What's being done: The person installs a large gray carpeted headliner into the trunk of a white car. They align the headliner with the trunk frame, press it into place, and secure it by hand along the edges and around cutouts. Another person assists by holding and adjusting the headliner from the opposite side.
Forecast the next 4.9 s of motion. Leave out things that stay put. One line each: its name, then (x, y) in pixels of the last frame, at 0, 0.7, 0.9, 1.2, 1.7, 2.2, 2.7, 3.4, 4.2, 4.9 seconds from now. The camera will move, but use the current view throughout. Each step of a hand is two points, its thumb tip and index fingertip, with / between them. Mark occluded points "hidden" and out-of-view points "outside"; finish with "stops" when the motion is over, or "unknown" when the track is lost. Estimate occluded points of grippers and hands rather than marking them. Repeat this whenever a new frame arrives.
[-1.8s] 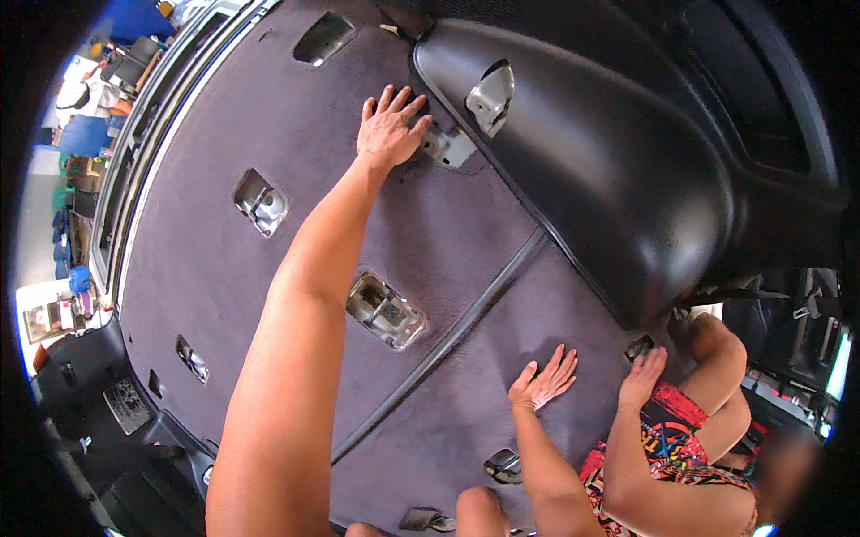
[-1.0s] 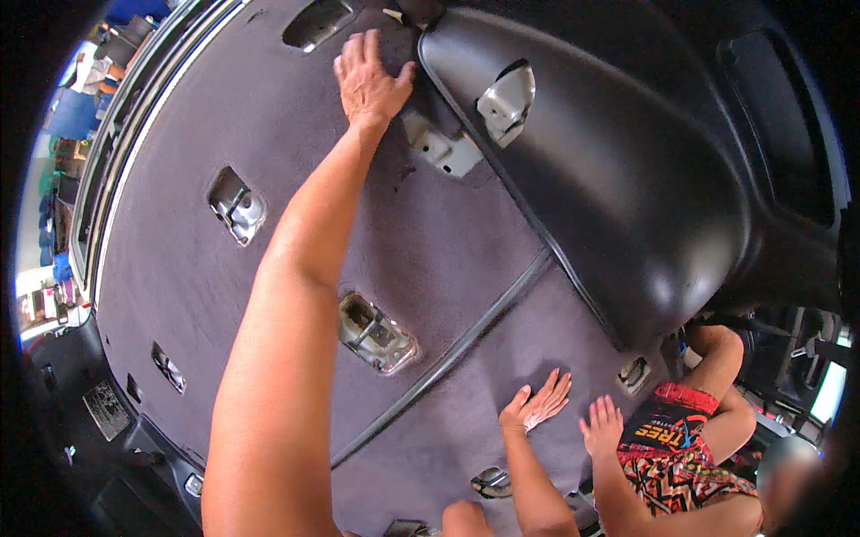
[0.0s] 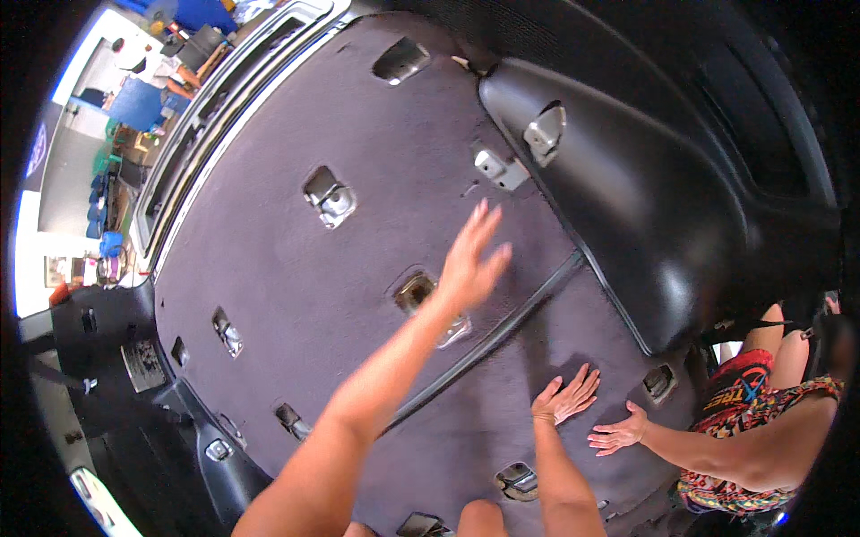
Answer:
left hand: (506, 253)/(495, 211) (368, 452)/(353, 432) (321, 435)/(300, 418) (288, 405)/(265, 394) (296, 412)/(269, 400) (299, 421)/(272, 408) (217, 267)/(201, 255) (230, 282)/(212, 267) (239, 298)/(220, 279) (200, 238)/(191, 231)
right hand: (561, 375)/(589, 364) (592, 348)/(614, 340) (595, 346)/(617, 336) (460, 336)/(473, 306) (361, 320)/(354, 283) (383, 328)/(378, 286) (402, 340)/(396, 298) (372, 322)/(403, 297) (255, 169)/(252, 146) unknown

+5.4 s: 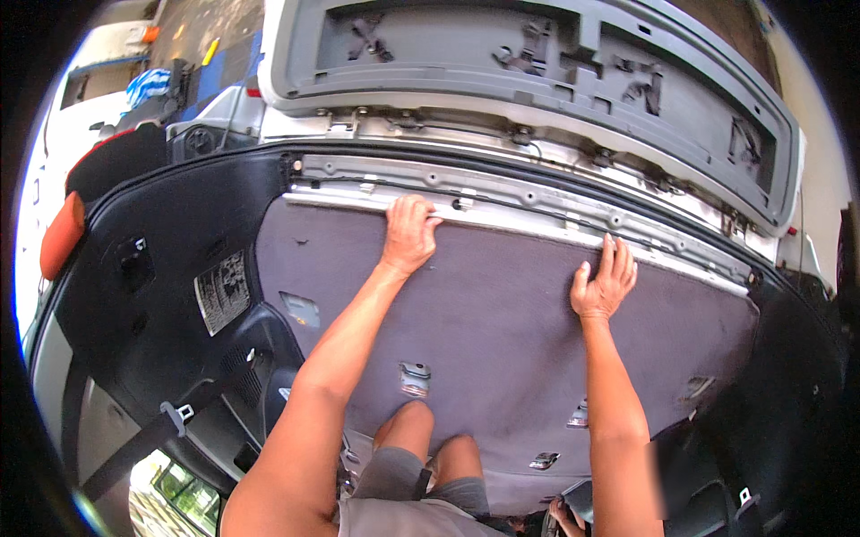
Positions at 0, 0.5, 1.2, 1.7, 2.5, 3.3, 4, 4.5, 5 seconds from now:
left hand: (439, 219)/(433, 208) (450, 214)/(441, 199) (457, 221)/(440, 213) (454, 208)/(445, 197) (452, 204)/(441, 194) (461, 208)/(446, 200) (465, 212)/(451, 204) (464, 210)/(450, 203) (453, 210)/(440, 201)
right hand: (584, 265)/(610, 235) (588, 265)/(613, 236) (593, 264)/(616, 237) (566, 247)/(595, 220) (484, 215)/(503, 209) (478, 216)/(508, 213) (484, 218)/(512, 218) (483, 217)/(511, 216) (472, 215)/(502, 215)

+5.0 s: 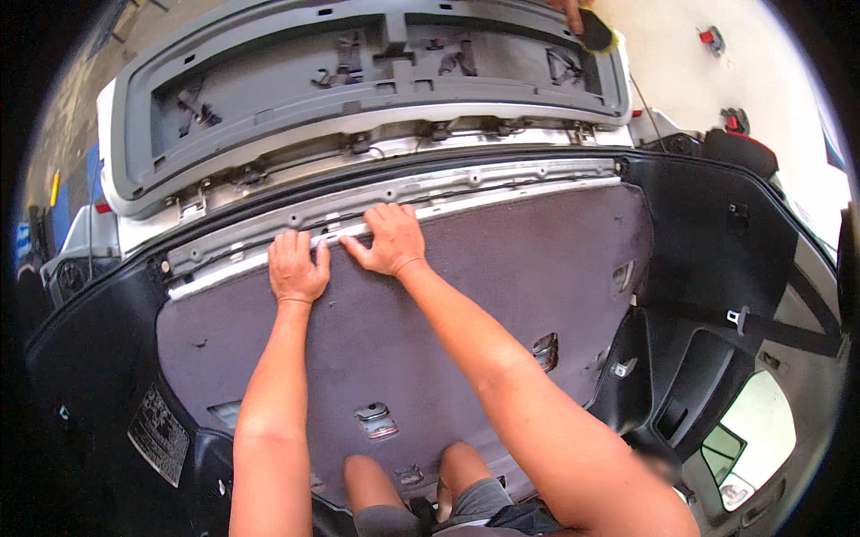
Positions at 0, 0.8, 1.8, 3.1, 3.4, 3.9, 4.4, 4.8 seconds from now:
large gray carpet liner: (468, 400) (470, 403) (454, 398) (450, 398) (455, 399) (462, 407) (464, 393) (464, 393)
left hand: (324, 244)/(309, 242) (318, 242)/(305, 240) (207, 252)/(202, 257) (208, 239)/(210, 254) (207, 230)/(210, 243) (210, 245)/(205, 239) (291, 407)/(268, 391) (288, 387)/(266, 375)
right hand: (343, 240)/(370, 226) (339, 239)/(365, 225) (357, 217)/(382, 208) (384, 177)/(396, 194) (378, 175)/(396, 184) (382, 248)/(403, 220) (431, 384)/(453, 360) (433, 386)/(464, 359)

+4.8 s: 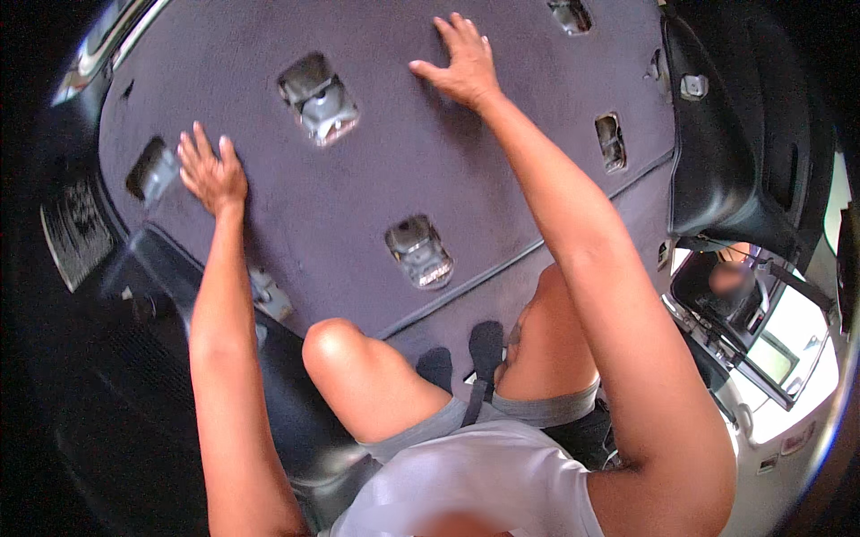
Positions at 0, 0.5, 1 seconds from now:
large gray carpet liner: (481, 87) (456, 65) (456, 56)
left hand: (224, 139)/(195, 125) (364, 305)/(351, 276) (364, 315)/(359, 281)
right hand: (415, 68)/(446, 20) (498, 232)/(510, 242) (493, 229)/(492, 244)

